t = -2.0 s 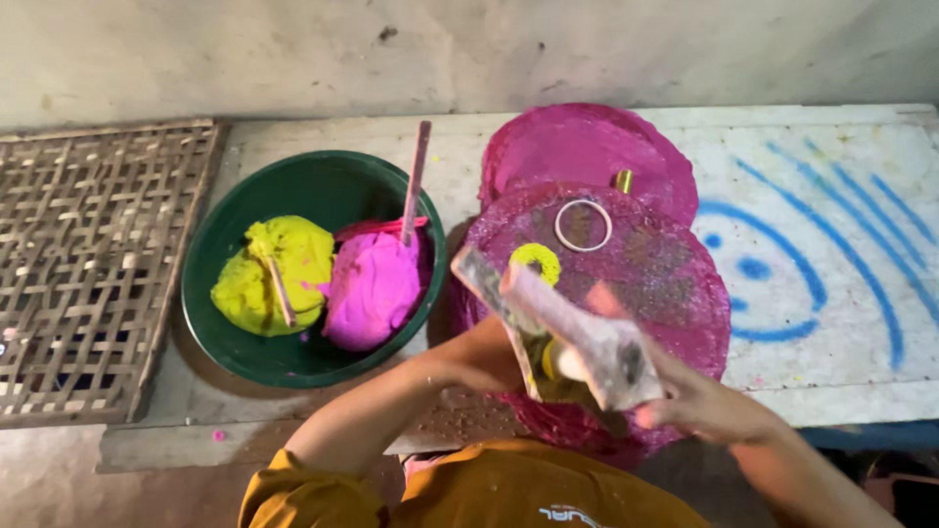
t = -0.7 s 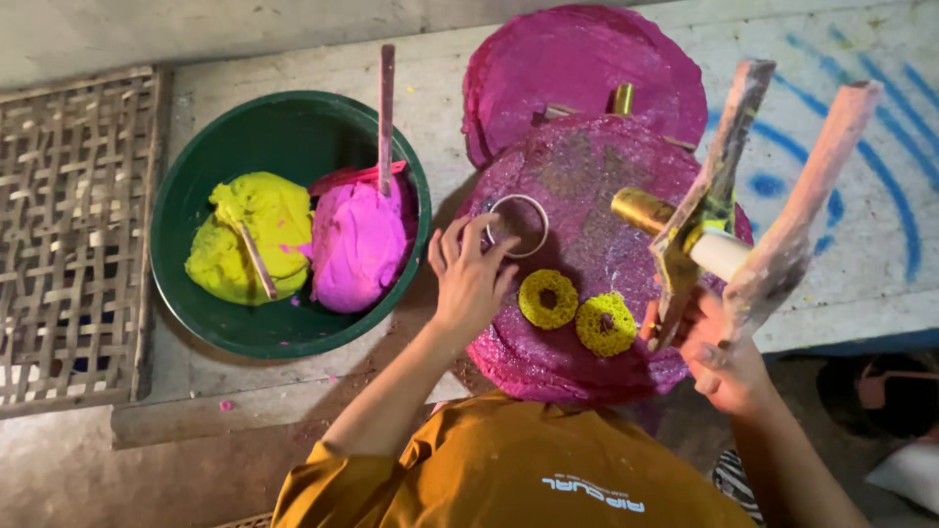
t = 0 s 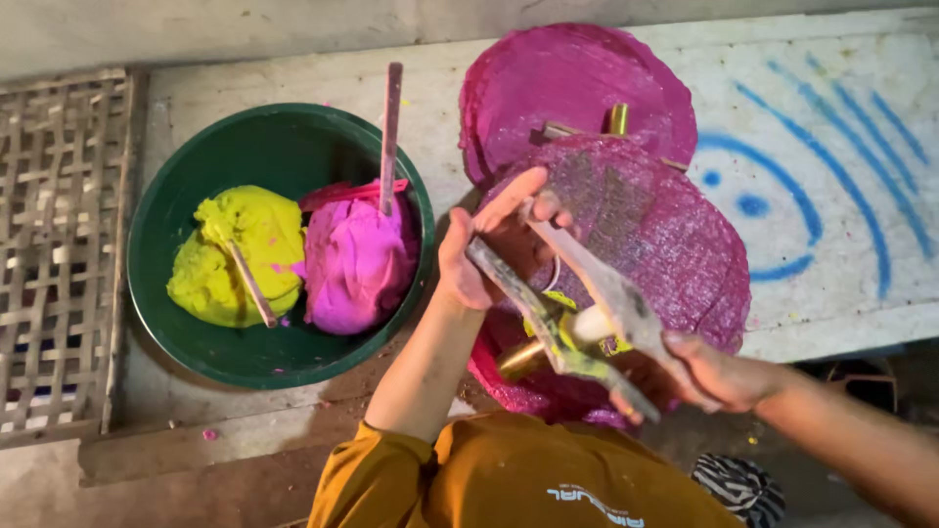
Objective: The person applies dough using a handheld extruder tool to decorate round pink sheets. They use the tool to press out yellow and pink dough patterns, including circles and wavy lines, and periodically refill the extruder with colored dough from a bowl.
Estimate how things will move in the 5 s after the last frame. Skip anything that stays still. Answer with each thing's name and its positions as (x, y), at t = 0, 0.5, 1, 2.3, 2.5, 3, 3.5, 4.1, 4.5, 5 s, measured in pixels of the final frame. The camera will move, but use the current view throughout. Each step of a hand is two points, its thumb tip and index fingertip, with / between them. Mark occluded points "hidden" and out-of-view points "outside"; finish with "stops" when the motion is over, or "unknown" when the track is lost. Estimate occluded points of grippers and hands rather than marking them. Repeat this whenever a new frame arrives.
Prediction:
wooden extruder handle with brass barrel: (565, 340) (530, 244) (545, 231) (747, 225) (724, 231) (576, 192) (573, 194) (576, 201) (731, 173) (821, 229)
wooden extruder handle with white plunger: (624, 315) (569, 217) (584, 207) (821, 231) (793, 230) (617, 162) (598, 159) (609, 175) (781, 167) (871, 232)
white ring mold: (534, 268) (534, 268) (534, 268) (559, 219) (565, 205) (557, 207) (557, 207) (557, 207) (568, 192) (617, 161)
left hand: (452, 209)/(534, 182) (419, 155)/(443, 155) (443, 143)/(471, 149) (560, 254)/(556, 161) (566, 235)/(575, 147) (467, 78)/(501, 99) (474, 101)/(491, 119) (492, 106)/(509, 118) (583, 225)/(551, 146) (628, 194)/(612, 98)
right hand: (665, 327)/(611, 372) (617, 237)/(632, 296) (619, 229)/(621, 265) (863, 288)/(732, 284) (835, 289)/(723, 280) (653, 183)/(665, 242) (628, 179)/(646, 216) (641, 192)/(646, 222) (824, 211)/(738, 233) (900, 292)/(780, 279)

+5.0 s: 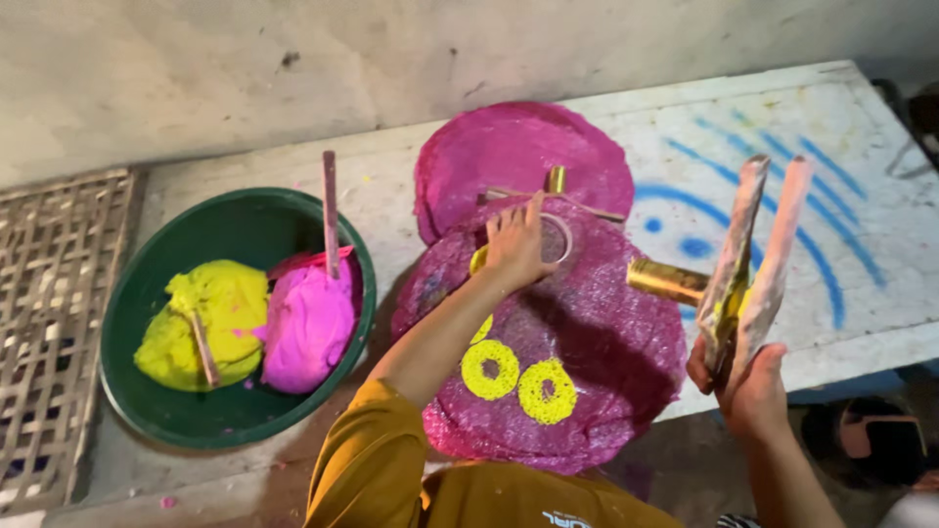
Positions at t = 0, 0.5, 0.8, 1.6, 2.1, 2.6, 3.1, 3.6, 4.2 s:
wooden extruder handle with brass barrel: (722, 296) (532, 411) outside (65, 454) (3, 397) (95, 390) (60, 407) (60, 367) (98, 334)
wooden extruder handle with white plunger: (763, 298) (579, 453) outside (22, 367) outside (116, 327) (81, 336) (48, 304) (40, 249)
white ring mold: (546, 239) (521, 252) stops
wooden spatula with yellow dough: (201, 345) (201, 345) (201, 345) (222, 322) (235, 307) (138, 376) (4, 399) (79, 369) (183, 318)
left hand: (559, 268)/(535, 187) (548, 442)/(582, 400) outside/(464, 513) (53, 505)/(110, 459) (34, 380)/outside (128, 396)/(104, 347) (95, 407)/(59, 349) (86, 360)/(53, 322) (115, 341)/(76, 308)
right hand: (792, 353)/(699, 343) (625, 496)/(622, 401) outside/(495, 503) (78, 327)/outside (266, 314)/(262, 298) (139, 395)/(144, 381) (56, 392)/(48, 380) (129, 378)/(112, 355) (203, 346)/(202, 322)

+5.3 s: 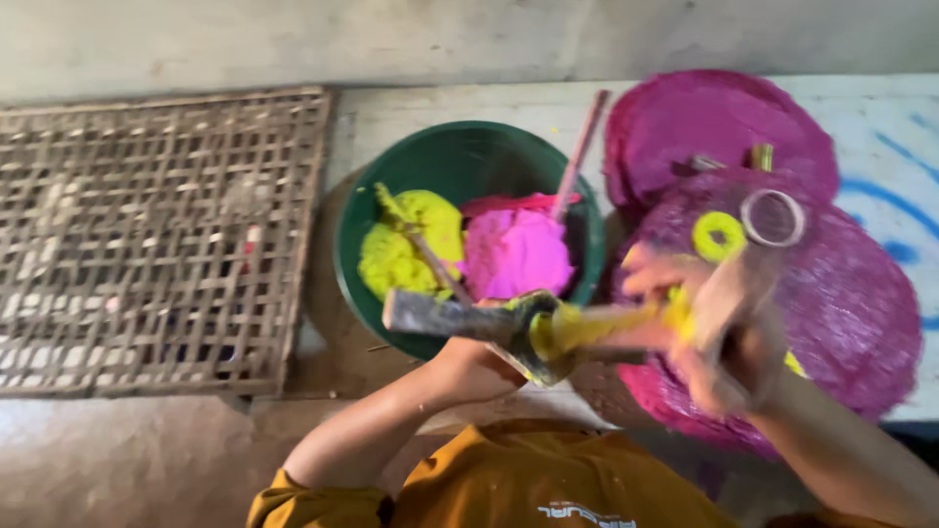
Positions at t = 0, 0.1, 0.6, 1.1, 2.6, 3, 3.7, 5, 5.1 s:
wooden extruder handle with brass barrel: (525, 334) (558, 362) (713, 364) (906, 331) (751, 343) (721, 284) (704, 273) (884, 271) (864, 271)
wooden extruder handle with white plunger: (712, 315) (679, 410) (795, 369) outside (819, 318) (774, 253) (741, 252) outside outside
white ring mold: (772, 217) (772, 217) (772, 217) (772, 217) (772, 217) (772, 217) (772, 217) (695, 241) (684, 242)
round pink mesh sheet: (773, 301) (773, 301) (773, 301) (681, 291) (748, 280) stops
left hand: (559, 366)/(564, 330) (578, 382)/(574, 353) (746, 394)/(761, 355) (615, 196)/(606, 192) (684, 226)/(732, 190) (650, 212)/(661, 187) (617, 195)/(633, 194) (684, 281)/(672, 201) (680, 272)/(671, 193)
right hand: (694, 353)/(711, 268) (684, 440)/(705, 392) (850, 432)/(840, 326) outside/(886, 371) (859, 352)/(768, 379) (817, 273)/(780, 324) (774, 271)/(784, 313) outside/(876, 320) outside/(867, 319)

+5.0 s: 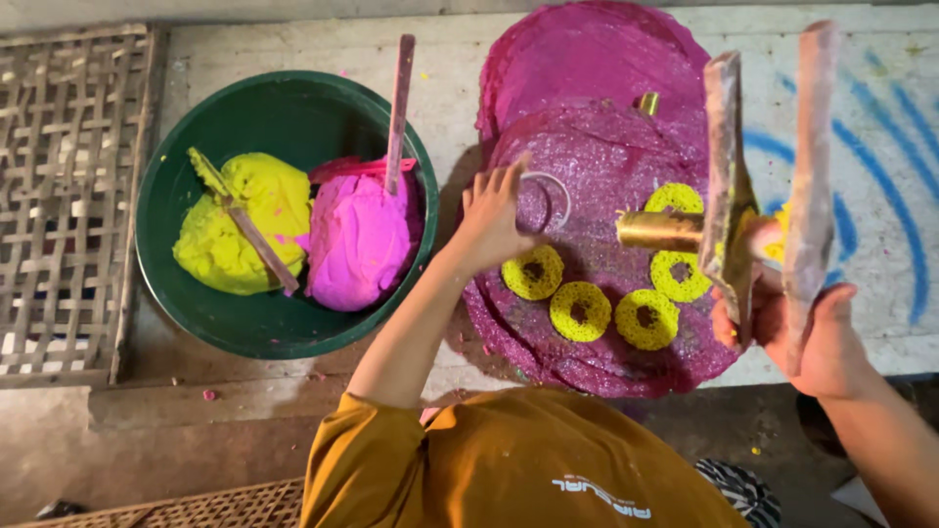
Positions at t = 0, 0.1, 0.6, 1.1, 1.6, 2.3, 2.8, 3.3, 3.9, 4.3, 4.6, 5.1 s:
wooden extruder handle with brass barrel: (725, 238) (708, 236) (546, 211) (539, 199) (532, 206) (771, 227) (808, 300) (526, 459) (150, 413) (105, 298) (111, 261) (145, 259)
wooden extruder handle with white plunger: (803, 242) (783, 239) (584, 178) (565, 167) (562, 181) (822, 239) (859, 311) (605, 516) (221, 487) (99, 191) (69, 176) (107, 181)
white ring mold: (540, 204) (530, 205) (521, 210) (521, 210) (521, 210) (536, 190) (615, 250) (605, 250) stops
wooden spatula with yellow dough: (245, 224) (245, 224) (245, 224) (245, 224) (245, 224) (245, 224) (245, 224) (245, 224) (245, 224) (245, 224) (261, 216) (234, 207)
left hand: (540, 246)/(523, 156) (537, 236)/(525, 145) (413, 98)/(459, 114) (425, 102)/(453, 124) (428, 108)/(453, 131) (558, 222)/(516, 148) (640, 286)/(636, 193) (541, 445)/(576, 419) (161, 430)/(184, 405) (109, 335)/(150, 305) (149, 254)/(112, 227) (176, 244)/(131, 220)
right hand: (864, 292)/(720, 291) (841, 288)/(715, 289) (623, 194)/(641, 251) (596, 183)/(609, 203) (596, 196)/(602, 216) (855, 299)/(737, 282) (876, 387)/(773, 343) (648, 503)/(623, 435) (236, 494)/(274, 448) (120, 224)/(58, 169) (272, 235)/(275, 210) (266, 217)/(253, 210)

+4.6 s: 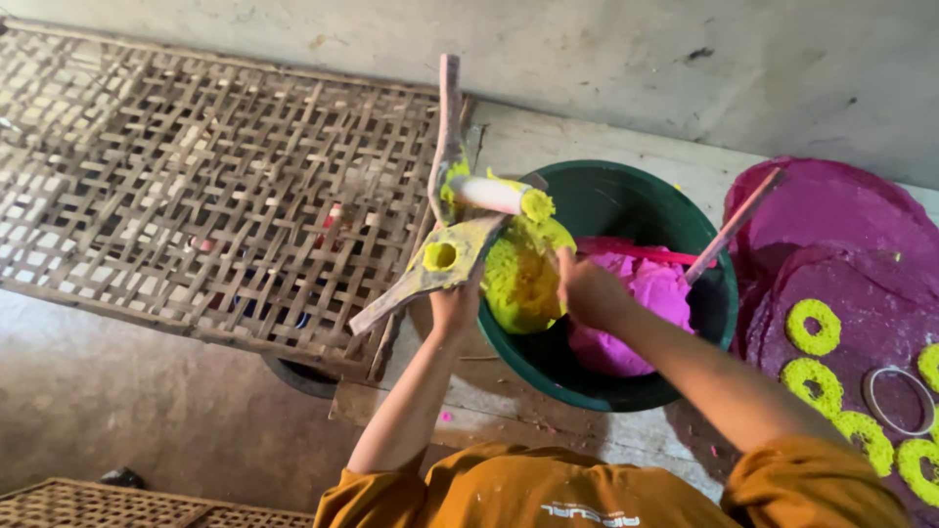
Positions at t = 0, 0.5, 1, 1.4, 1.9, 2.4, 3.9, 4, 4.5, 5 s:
wooden extruder handle with brass barrel: (443, 260) (450, 265) (445, 254) (478, 288) (490, 305) (492, 311) (461, 291) (465, 283) (418, 254) (438, 238)
wooden extruder handle with white plunger: (455, 183) (457, 194) (449, 185) (529, 210) (543, 254) (542, 251) (518, 205) (521, 204) (430, 175) (449, 141)
wooden spatula with yellow dough: (555, 261) (546, 248) (553, 317) (599, 292) (587, 317) (589, 320) (562, 281) (570, 277) (565, 252) (530, 272)
left hand: (478, 264)/(458, 232) (483, 262)/(455, 230) (479, 248)/(462, 227) (513, 291)/(514, 243) (510, 322)/(511, 275) (508, 308)/(507, 253) (478, 283)/(468, 214) (486, 290)/(485, 219) (459, 242)/(440, 205) (476, 242)/(458, 207)
right hand: (559, 280)/(564, 260) (577, 265)/(556, 255) (569, 337)/(544, 317) (638, 305)/(612, 298) (599, 348)/(587, 328) (564, 335)/(563, 330) (660, 322)/(626, 287) (649, 306)/(627, 281) (621, 287)/(599, 250) (563, 308)/(546, 276)

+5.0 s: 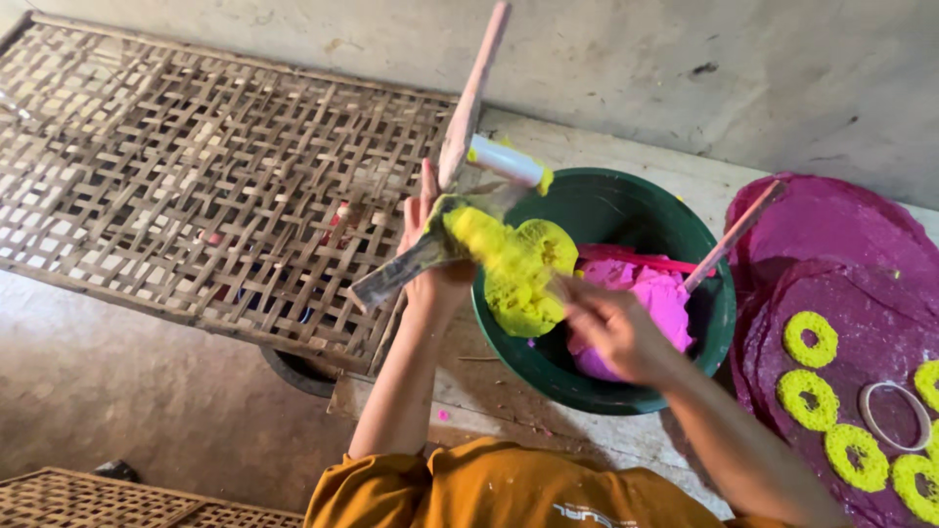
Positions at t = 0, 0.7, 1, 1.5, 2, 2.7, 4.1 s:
wooden extruder handle with brass barrel: (448, 235) (424, 219) (554, 331) (576, 436) (747, 427) outside (892, 401)
wooden extruder handle with white plunger: (462, 142) (454, 144) (674, 271) (682, 523) (853, 471) outside outside
round pink mesh sheet: (863, 393) (863, 393) (863, 393) (863, 393) (863, 393) (786, 388) (870, 409)
left hand: (484, 240)/(468, 205) (469, 243)/(460, 220) (569, 383)/(601, 339) (593, 457)/(589, 419) (769, 444)/(787, 416) (703, 373)/(686, 327) (806, 295)/(820, 297)
right hand: (566, 306)/(551, 276) (554, 288)/(551, 262) (717, 271)/(629, 221) outside outside/(802, 476) outside outside

